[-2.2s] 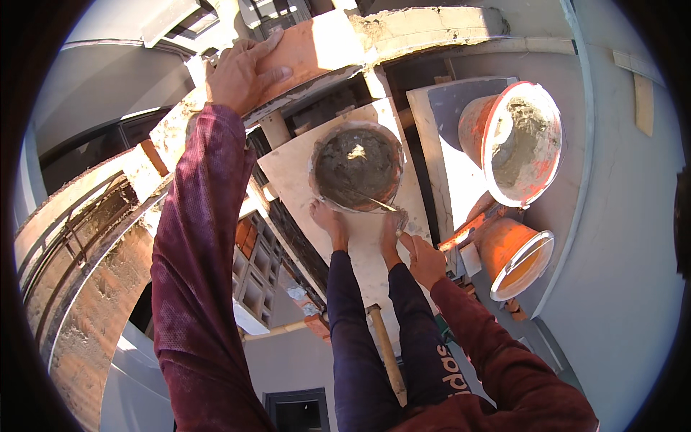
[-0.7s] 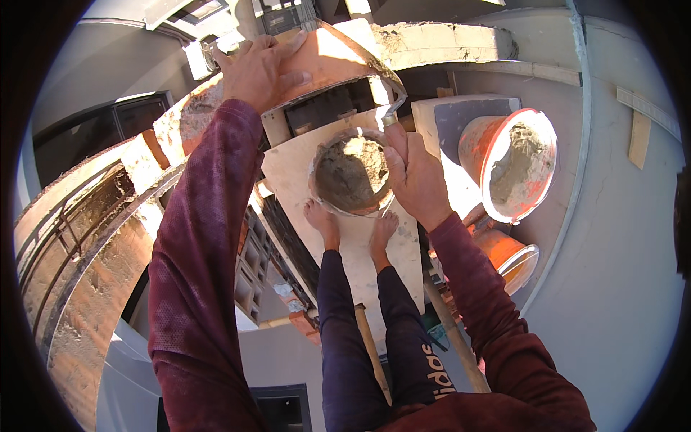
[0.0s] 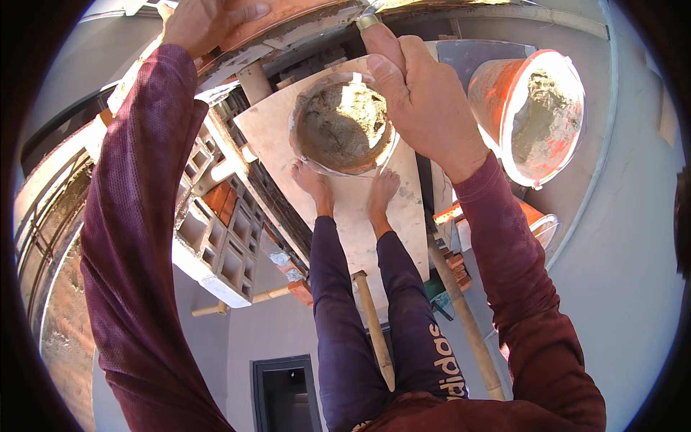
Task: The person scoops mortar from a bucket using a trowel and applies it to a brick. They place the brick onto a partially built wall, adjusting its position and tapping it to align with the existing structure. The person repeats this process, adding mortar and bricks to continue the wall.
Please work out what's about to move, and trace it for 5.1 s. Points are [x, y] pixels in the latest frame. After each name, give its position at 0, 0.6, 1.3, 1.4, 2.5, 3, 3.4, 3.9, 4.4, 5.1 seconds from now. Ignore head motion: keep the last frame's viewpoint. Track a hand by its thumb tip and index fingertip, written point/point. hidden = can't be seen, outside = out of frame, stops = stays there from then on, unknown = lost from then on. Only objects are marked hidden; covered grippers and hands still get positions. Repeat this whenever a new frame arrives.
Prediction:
metal trowel with wooden handle: [369, 13] [304, 28] [306, 10] [311, 7] outside outside outside [386, 134] [376, 129] [383, 114]
red clay brick: [294, 11] [260, 26] [268, 16] [270, 12] [266, 6] [267, 7] [273, 6] outside stops
left hand: [263, 12]/outside [222, 17]/outside [222, 13]/outside [221, 14]/outside [223, 18]/[205, 0] [227, 15]/outside [231, 11]/outside [291, 186]/[276, 168] [378, 224]/[368, 206] [334, 211]/[325, 195]
right hand: [367, 61]/[391, 64] [319, 73]/[333, 63] [314, 62]/[333, 54] [315, 61]/[328, 49] [319, 59]/[340, 51] [326, 56]/[338, 36] [321, 61]/[334, 41] [430, 199]/[430, 179] [394, 161]/[392, 140] [410, 157]/[411, 132]

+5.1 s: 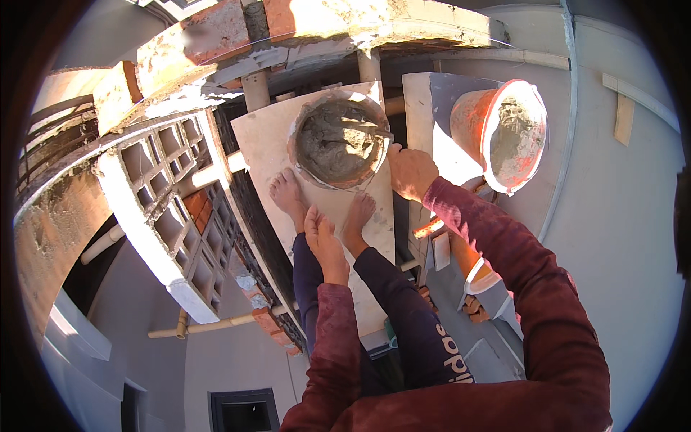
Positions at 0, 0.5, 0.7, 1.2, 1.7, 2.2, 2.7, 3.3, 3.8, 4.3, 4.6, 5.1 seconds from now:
metal trowel with wooden handle: [376, 134] [338, 165] [329, 158] [361, 145] [345, 148] [371, 141] [338, 179] [355, 161] [360, 170] [361, 160] [353, 165] [375, 147]
left hand: [322, 219]/[313, 205] [316, 222]/[310, 210] [317, 219]/[312, 207] [323, 214]/[319, 201] [319, 211]/[316, 199] [316, 211]/[315, 200] [318, 211]/[320, 202] [320, 210]/[322, 200] [314, 208]/[317, 197] [313, 209]/[317, 198] [304, 212]/[310, 200] [304, 211]/[310, 199]
right hand: [396, 174]/[398, 152] [340, 186]/[342, 187] [356, 159]/[340, 167] [371, 159]/[372, 172] [360, 157]/[370, 168] [394, 170]/[391, 160] [359, 174]/[353, 184] [368, 172]/[375, 169] [377, 178]/[385, 174] [371, 190]/[374, 172] [368, 201]/[376, 200] [387, 181]/[394, 173]

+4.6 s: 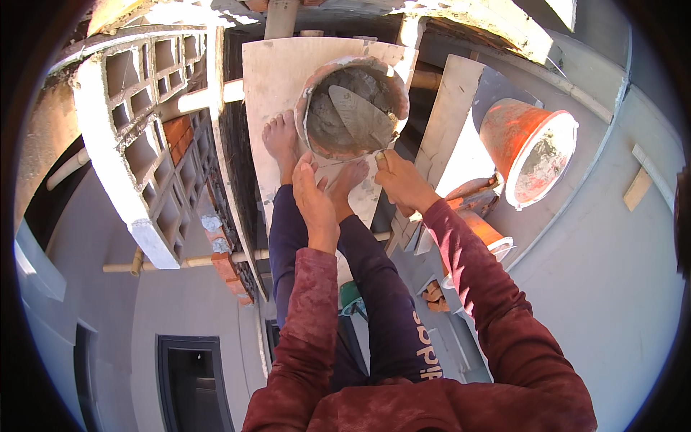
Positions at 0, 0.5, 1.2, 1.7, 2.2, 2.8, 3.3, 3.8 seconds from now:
metal trowel with wooden handle: [367, 125] [393, 113] [374, 133] [360, 127] [355, 129] [404, 141] [534, 28] [570, 87]
left hand: [304, 164]/[310, 152] [304, 164]/[311, 150] [307, 164]/[314, 151] [310, 162]/[318, 151] [304, 160]/[313, 149] [277, 154]/[294, 139] [278, 153]/[294, 141] [295, 146]/[305, 136]
right hand: [373, 169]/[380, 168] [395, 152]/[403, 145] [370, 174]/[377, 169] [362, 158]/[365, 152] [359, 156]/[363, 153] [446, 206]/[443, 191] [568, 80]/[566, 65] [565, 155]/[563, 153]

